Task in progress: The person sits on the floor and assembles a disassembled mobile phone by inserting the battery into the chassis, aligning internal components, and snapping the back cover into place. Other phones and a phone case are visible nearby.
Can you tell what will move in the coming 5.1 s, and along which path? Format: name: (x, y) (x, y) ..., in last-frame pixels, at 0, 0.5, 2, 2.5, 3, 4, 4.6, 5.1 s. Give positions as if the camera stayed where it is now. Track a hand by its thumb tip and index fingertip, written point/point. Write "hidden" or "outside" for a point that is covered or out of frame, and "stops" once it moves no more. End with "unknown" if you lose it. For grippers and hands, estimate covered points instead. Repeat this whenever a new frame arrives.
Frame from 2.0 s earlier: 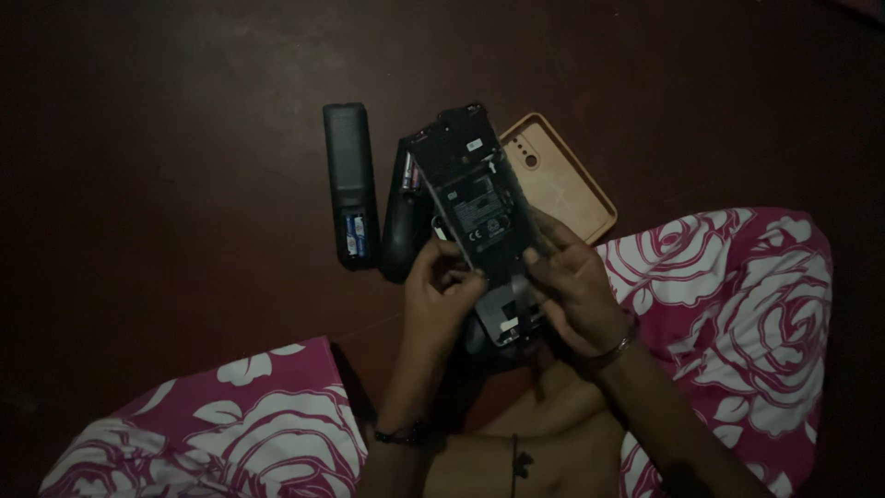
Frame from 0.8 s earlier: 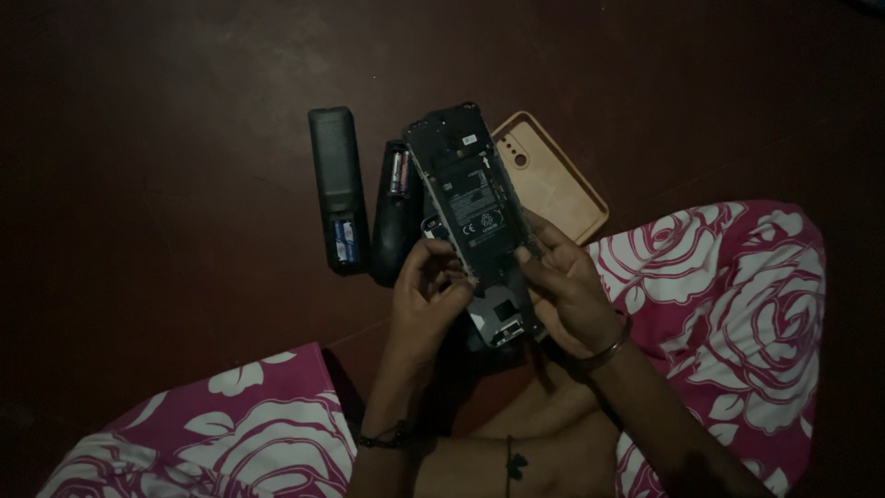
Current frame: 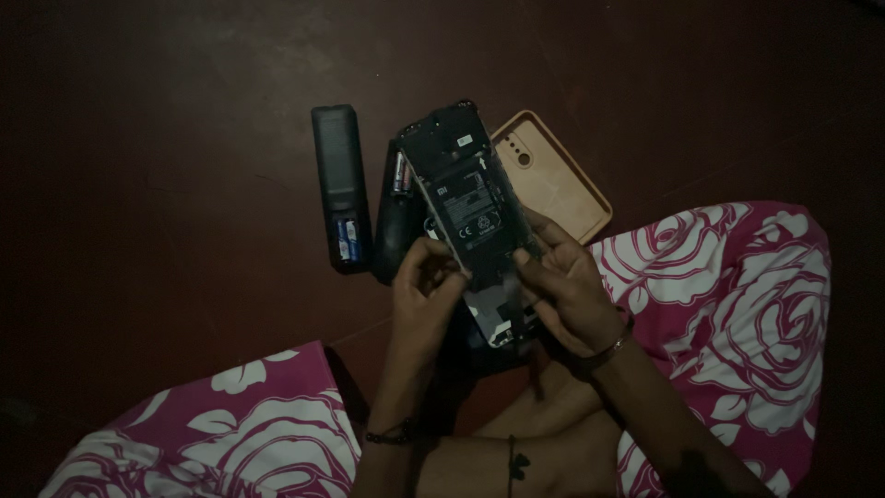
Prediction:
black smartphone chassis with battery: (465, 195) (463, 198) (447, 235) (441, 239) (442, 239) (437, 234) (447, 235) (449, 228)
left hand: (467, 272)/(459, 262) (473, 273)/(459, 269) (445, 268)/(476, 218) (439, 253)/(408, 223) (446, 259)/(415, 228) (314, 222)/(311, 224) (208, 177)/(213, 178) (460, 249)/(458, 229)
right hand: (516, 254)/(505, 209) (517, 256)/(510, 211) (493, 288)/(490, 244) (496, 283)/(494, 240) (498, 279)/(494, 239) (493, 273)/(485, 238) (501, 272)/(492, 239) (499, 268)/(491, 238)

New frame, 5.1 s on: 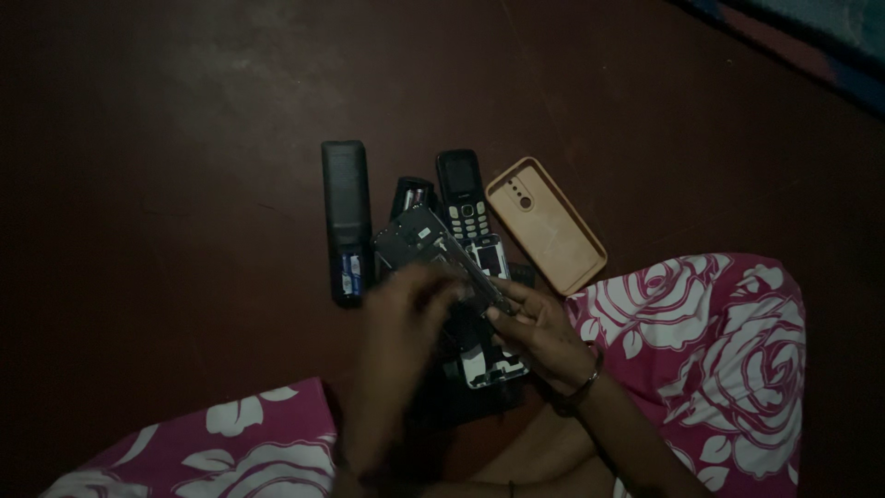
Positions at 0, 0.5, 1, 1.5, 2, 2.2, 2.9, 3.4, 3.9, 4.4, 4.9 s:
left hand: (453, 292)/(451, 273) (452, 325)/(452, 310) (455, 322)/(438, 317) (441, 312)/(430, 308) (458, 318)/(427, 306) (458, 315)/(429, 300) (409, 290)/(409, 305) (411, 257)/(415, 248) (387, 247)/(411, 240) (383, 248)/(421, 265) (371, 243)/(419, 264)
right hand: (487, 310)/(478, 281) (490, 307)/(481, 278) (492, 312)/(487, 281) (489, 308)/(483, 281) (488, 308)/(483, 282) (490, 306)/(485, 280) (488, 309)/(478, 283) (498, 318)/(484, 288) (479, 330)/(467, 290) (499, 310)/(492, 308) (504, 328)/(479, 303)

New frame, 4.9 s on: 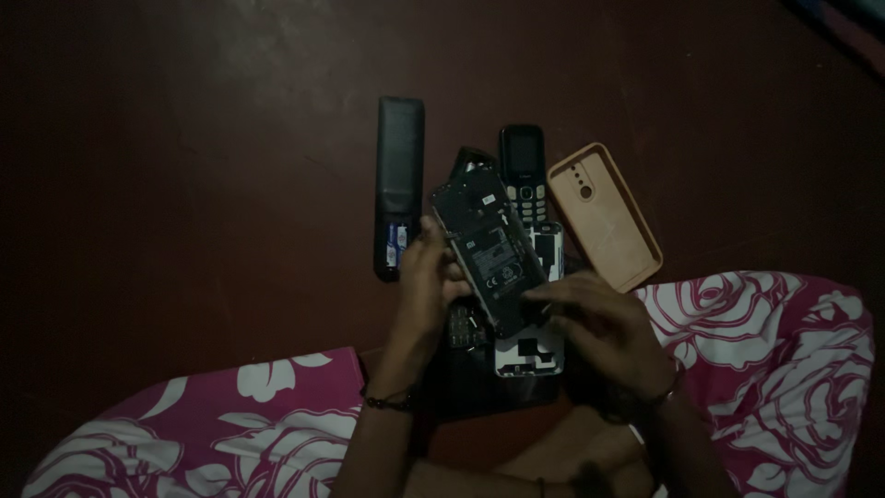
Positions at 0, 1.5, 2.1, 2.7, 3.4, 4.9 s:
black smartphone chassis with battery: (489, 250) (497, 262) (512, 269) (517, 274) (507, 281) (507, 283)
left hand: (427, 213)/(470, 241) (481, 234)/(491, 235) (495, 243)/(505, 245) (503, 253)/(510, 241) (504, 269)/(495, 249) (508, 275)/(505, 247)
right hand: (554, 320)/(534, 291) (539, 351)/(528, 334) (542, 300)/(542, 268) (535, 274)/(537, 248) (529, 284)/(524, 254) (531, 285)/(538, 261)

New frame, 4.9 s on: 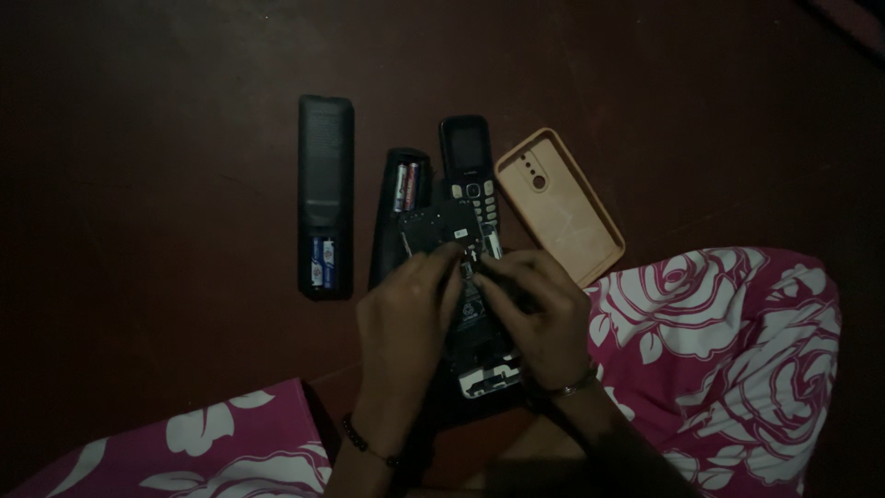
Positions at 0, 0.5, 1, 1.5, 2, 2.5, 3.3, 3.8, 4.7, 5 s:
left hand: (458, 275)/(452, 245) (455, 261)/(445, 246) (446, 260)/(429, 236) (452, 252)/(423, 237) (420, 215)/(424, 238) (448, 259)/(410, 196) (445, 243)/(410, 201) (438, 253)/(427, 203) (440, 249)/(421, 219) (423, 232)/(417, 210)
right hand: (485, 283)/(490, 256) (478, 291)/(483, 263) (476, 292)/(481, 263) (474, 294)/(480, 262) (475, 294)/(481, 265) (472, 292)/(478, 263) (467, 294)/(469, 264) stops

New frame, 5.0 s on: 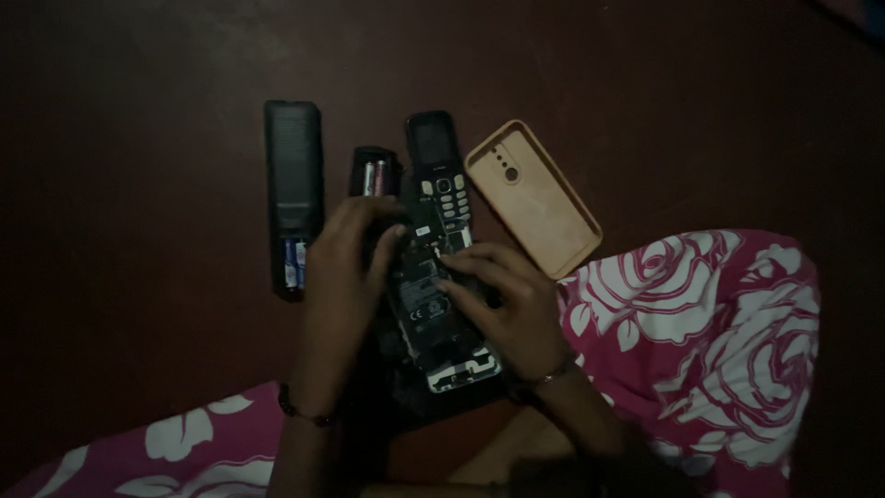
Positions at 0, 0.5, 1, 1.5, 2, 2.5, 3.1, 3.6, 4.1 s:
black smartphone chassis with battery: (422, 279) (421, 281) (420, 281) (420, 277) (420, 275) (420, 274) (440, 279) stops
left hand: (401, 231)/(395, 209) (410, 264)/(401, 196) (410, 262)/(407, 193) (409, 259)/(402, 193) (409, 259)/(403, 191) (408, 258)/(404, 190) (407, 256)/(380, 192) (401, 280)/(414, 250) (403, 276)/(410, 238)
right hand: (446, 290)/(447, 258) (440, 255)/(441, 225) (442, 245)/(443, 226) (439, 245)/(443, 231) (444, 233)/(449, 227) (430, 239)/(442, 229) (435, 260)/(455, 189) (448, 263)/(440, 202) (456, 270)/(450, 205)

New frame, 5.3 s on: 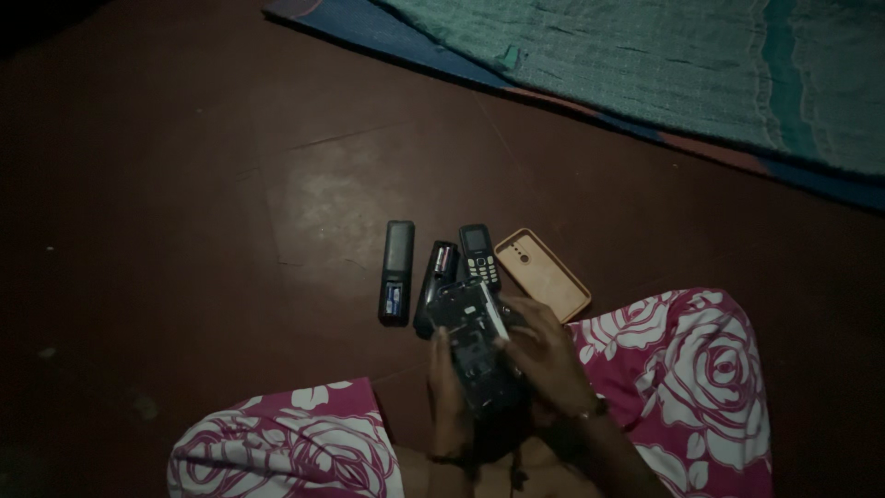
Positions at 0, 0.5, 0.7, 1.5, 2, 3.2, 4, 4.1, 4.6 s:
black smartphone chassis with battery: (474, 350) (454, 340) (452, 338) (477, 338) (478, 336) (480, 340) stops
left hand: (441, 333)/(464, 320) (404, 350)/(434, 322) (400, 349)/(428, 315) (423, 336)/(459, 308) (418, 330)/(462, 303) (422, 332)/(468, 308) stops
right hand: (498, 340)/(504, 301) (540, 367)/(498, 348) (511, 395)/(493, 356) (479, 345)/(482, 319) (475, 354)/(471, 328) (481, 348)/(473, 327) (479, 347)/(479, 329) stops

